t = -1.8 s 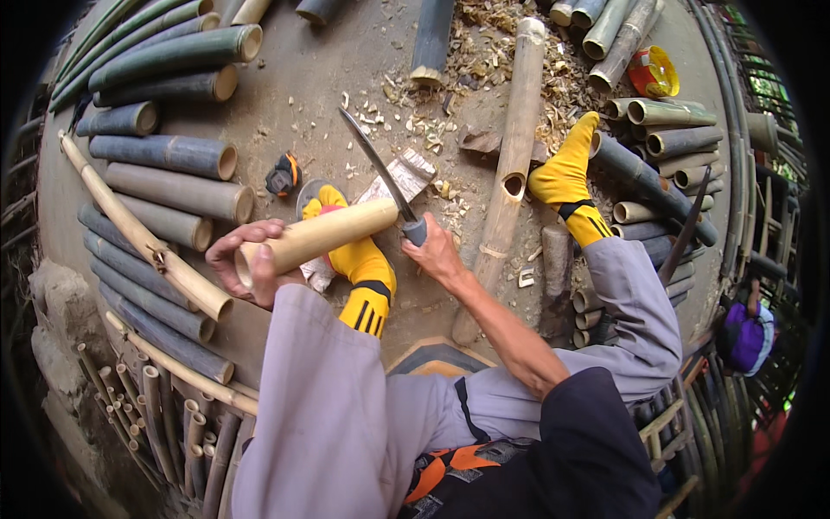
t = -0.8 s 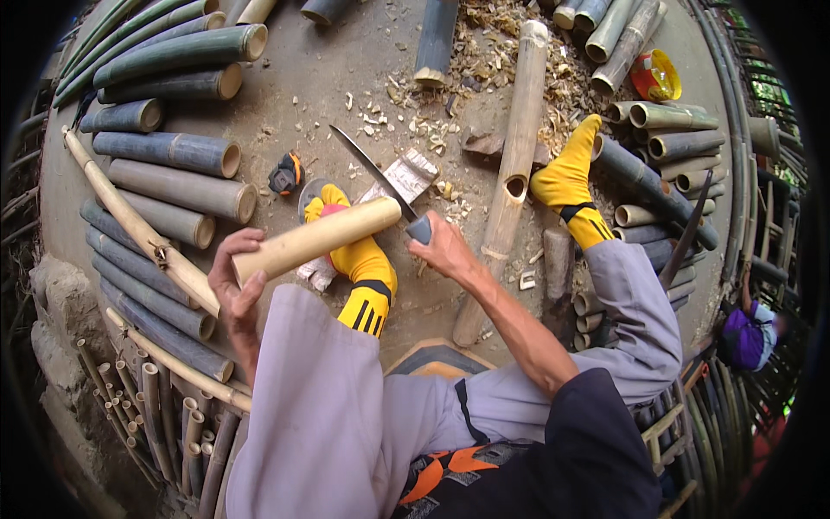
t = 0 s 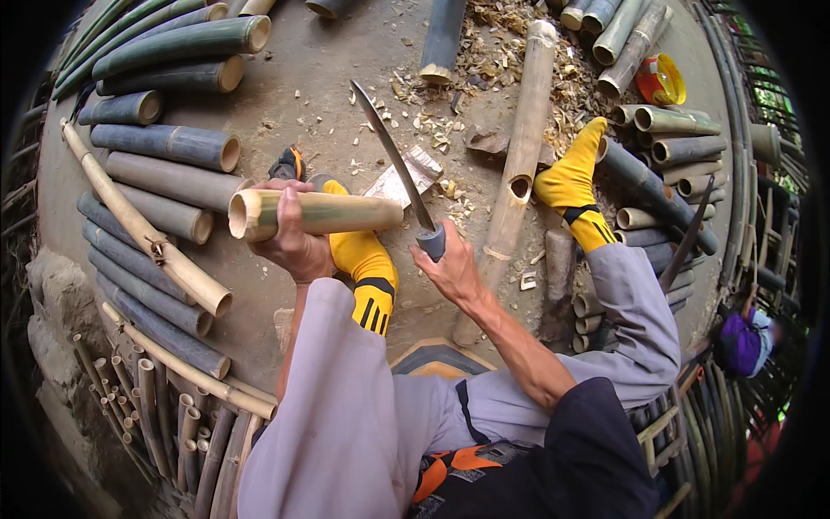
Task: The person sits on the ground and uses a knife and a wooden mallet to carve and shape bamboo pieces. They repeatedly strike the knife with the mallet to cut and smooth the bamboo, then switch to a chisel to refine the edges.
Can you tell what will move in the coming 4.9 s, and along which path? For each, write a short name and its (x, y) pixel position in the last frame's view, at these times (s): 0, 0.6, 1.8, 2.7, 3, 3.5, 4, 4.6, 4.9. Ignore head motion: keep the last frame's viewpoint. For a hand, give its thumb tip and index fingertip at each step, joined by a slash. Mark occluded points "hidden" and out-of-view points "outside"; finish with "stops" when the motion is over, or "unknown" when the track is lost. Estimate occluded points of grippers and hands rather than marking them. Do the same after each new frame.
short peeled bamboo tube: (318, 214) (320, 210) (313, 204) (323, 213) (324, 214) (318, 205) (322, 215) (329, 196) (326, 212)
machete with grey handle: (402, 169) (431, 133) (401, 152) (411, 128) (389, 162) (398, 141) (427, 119) (387, 168) (418, 120)
left hand: (273, 194)/(254, 183) (295, 197)/(270, 181) (271, 183)/(251, 177) (306, 222)/(267, 188) (308, 229)/(276, 185) (278, 188)/(251, 172) (289, 221)/(255, 192) (295, 193)/(265, 159) (283, 208)/(252, 182)
right hand: (414, 248)/(435, 230) (414, 237)/(435, 221) (414, 231)/(433, 217) (410, 229)/(428, 214) (410, 228)/(425, 217) (410, 233)/(430, 213) (415, 228)/(436, 211) (410, 233)/(427, 215) (407, 229)/(428, 211)

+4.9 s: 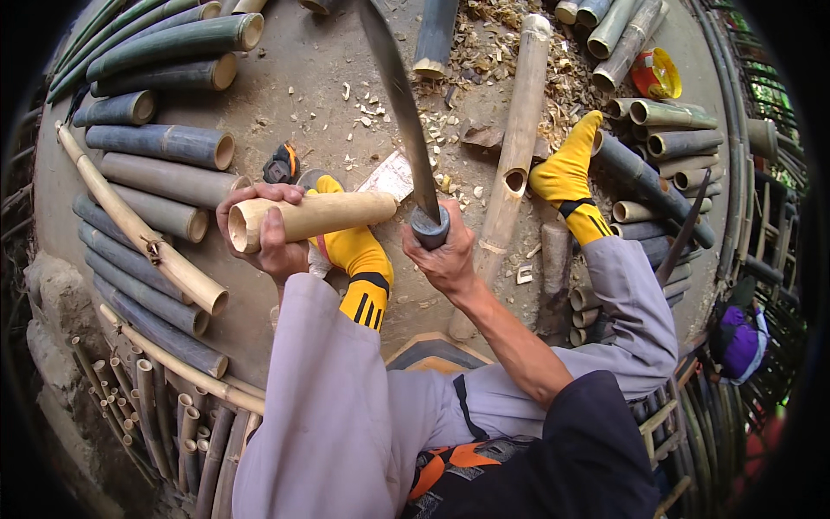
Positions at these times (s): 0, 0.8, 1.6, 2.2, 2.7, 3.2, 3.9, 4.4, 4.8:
short peeled bamboo tube: (315, 215) (308, 213) (313, 219) (320, 222) (322, 220) (323, 224) (327, 241) (340, 242) (347, 244)
machete with grey handle: (407, 119) (389, 127) (389, 151) (397, 177) (380, 160) (382, 161) (414, 118) (402, 181) (399, 174)
left hand: (272, 213)/(241, 188) (252, 200)/(226, 190) (276, 233)/(248, 206) (276, 250)/(261, 209) (273, 232)/(250, 215) (272, 261)/(250, 236) (283, 302)/(274, 275) (297, 320)/(289, 295) (313, 320)/(304, 301)

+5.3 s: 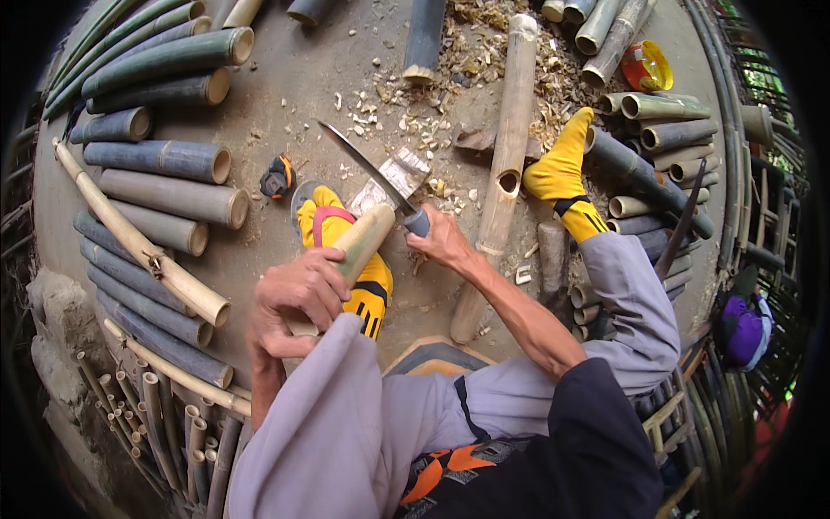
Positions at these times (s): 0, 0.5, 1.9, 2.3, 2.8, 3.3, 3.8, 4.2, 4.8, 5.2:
short peeled bamboo tube: (348, 257) (347, 246) (290, 115) (353, 108) stops
machete with grey handle: (376, 175) (372, 185) (663, 153) stops
wooden chopping block: (393, 180) (393, 180) (393, 180) (393, 180) (393, 180) (393, 180) (393, 180) (366, 203) (219, 211) (165, 195)
curved carving knife with black wrapped handle: hidden hidden hidden hidden (687, 333) (638, 320) (628, 313) hidden hidden hidden
left hand: (325, 345)/(319, 332) (301, 335)/(293, 311) (222, 164)/(240, 161) (340, 192)/(304, 177) (649, 320)/(665, 296) (555, 314)/(564, 279) (297, 316)/(266, 298) (361, 308)/(328, 282) (249, 236)/(217, 230) (216, 208)/(182, 207)
right hand: (407, 235)/(418, 220) (405, 244)/(418, 227) (660, 191)/(675, 178) (669, 263)/(675, 252) (569, 308)/(582, 296) (580, 328)/(595, 319) (581, 324)/(594, 318) (576, 256)/(590, 243) (550, 163)/(563, 150) (583, 247)/(600, 236)

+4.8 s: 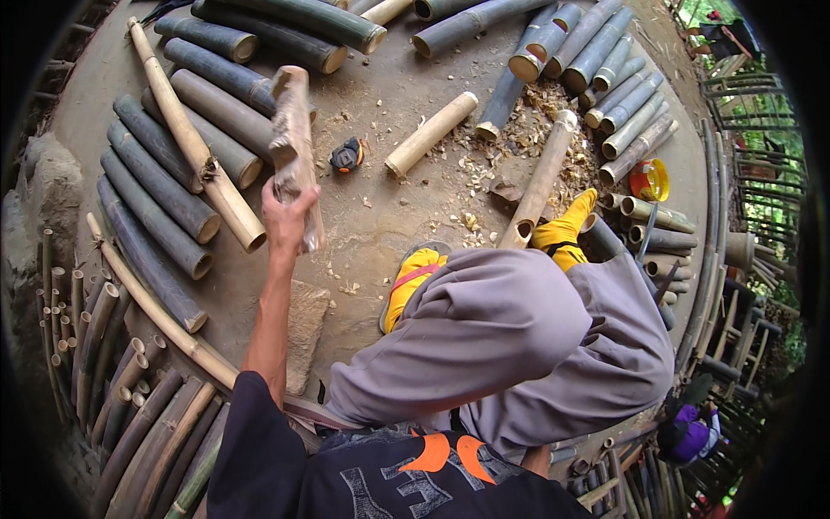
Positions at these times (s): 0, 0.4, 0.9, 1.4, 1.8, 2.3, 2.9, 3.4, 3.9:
wooden chopping block: (296, 156) (264, 113) (293, 109) stops
curved carving knife with black wrapped handle: hidden hidden (633, 354) (667, 241) (673, 195) (670, 206) (637, 208) (634, 203) (670, 208)
left hand: (316, 189)/(277, 174) (307, 148)/(271, 132) (456, 136)/(455, 119) (555, 133)/(550, 117) (556, 138)/(542, 131) (545, 165)/(526, 151) (500, 267)/(492, 262) stops
right hand: (555, 234)/(568, 227) (565, 307)/(580, 302) (576, 357)/(593, 352) (609, 290)/(621, 285) (662, 205)/(670, 200) (659, 213)/(667, 211) (531, 291)/(516, 294) (555, 293)/(542, 295) (668, 202)/(658, 199)

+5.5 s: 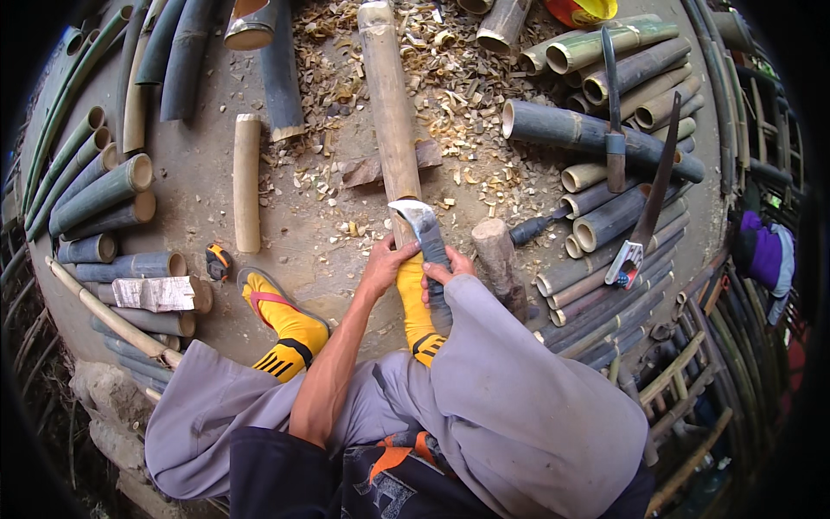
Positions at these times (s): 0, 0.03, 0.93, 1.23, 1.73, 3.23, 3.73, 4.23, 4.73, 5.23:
curved carving knife with black wrapped handle: (432, 249) (432, 244) (457, 241) (432, 243) (460, 246) (425, 260) (443, 220) (453, 233) (449, 236) (451, 229)
left hand: (416, 243)/(414, 239) (417, 243)/(414, 239) (397, 258)/(380, 250) (395, 257)/(380, 249) (394, 254)/(381, 245) (422, 238)/(430, 253) (434, 207)/(454, 208) (439, 221)/(457, 225) (442, 220)/(455, 231) (440, 212)/(452, 221)
right hand: (422, 265)/(424, 259) (425, 263)/(427, 258) (451, 267)/(452, 261) (430, 269)/(435, 261) (456, 269)/(472, 254) (430, 280)/(426, 247) (465, 225)/(448, 208) (472, 238)/(453, 223) (453, 250)/(450, 227) (458, 235)/(451, 215)

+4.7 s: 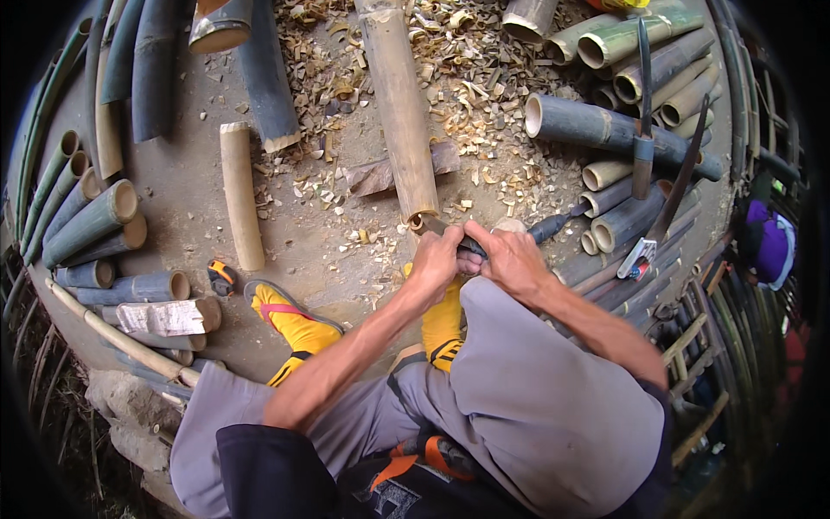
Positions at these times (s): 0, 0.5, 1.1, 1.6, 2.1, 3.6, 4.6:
curved carving knife with black wrapped handle: (467, 243) (469, 237) (473, 222) (347, 274) (382, 303) (345, 273) (317, 244)
left hand: (459, 225)/(473, 235) (457, 217)/(469, 225) (491, 268)/(491, 247) (324, 289)/(318, 264) (377, 324)/(363, 306) (336, 293)/(327, 276) (305, 287)/(289, 270)
right hand: (472, 258)/(469, 234) (478, 246)/(470, 224) (470, 249)/(467, 220) (367, 283)/(350, 251) (393, 301)/(378, 290) (365, 271)/(348, 257) (506, 279)/(533, 236)

